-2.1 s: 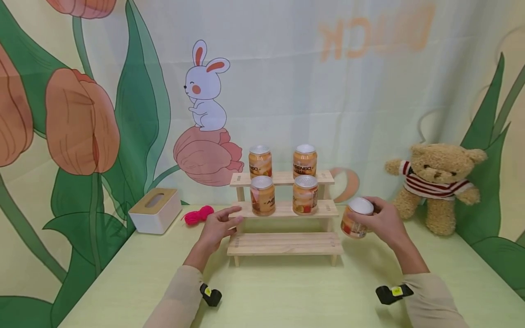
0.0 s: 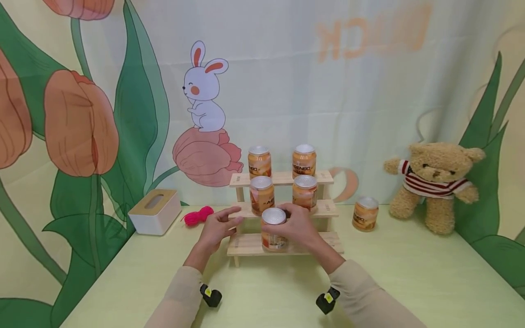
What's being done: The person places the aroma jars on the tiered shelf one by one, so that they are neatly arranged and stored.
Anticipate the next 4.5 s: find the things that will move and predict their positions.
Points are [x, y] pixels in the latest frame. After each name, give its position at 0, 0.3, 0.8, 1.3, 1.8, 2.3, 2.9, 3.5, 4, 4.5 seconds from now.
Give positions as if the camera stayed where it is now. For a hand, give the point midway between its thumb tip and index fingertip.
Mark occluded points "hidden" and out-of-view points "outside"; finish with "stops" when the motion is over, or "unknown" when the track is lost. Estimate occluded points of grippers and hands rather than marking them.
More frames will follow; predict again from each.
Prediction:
right hand: [268, 215] [263, 218] [261, 217] [277, 212] [306, 210] [339, 194] [354, 198] [363, 196] [356, 198] [356, 201]

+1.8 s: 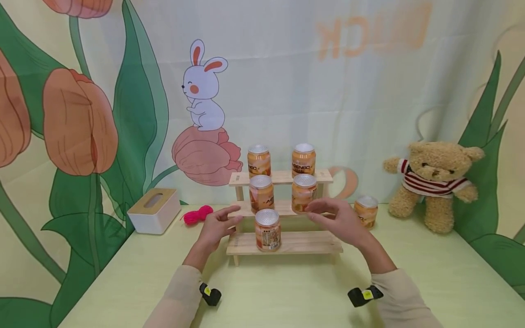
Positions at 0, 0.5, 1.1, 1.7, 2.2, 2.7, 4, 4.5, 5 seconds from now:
orange aroma can with silver lid: [365, 212] [365, 212] [365, 212] [365, 212] [363, 213] [364, 213] [362, 215] [338, 227] [321, 231]
right hand: [305, 209] [338, 193] [353, 197] [362, 195] [355, 197] [356, 200] [351, 200] [329, 212] [312, 217]

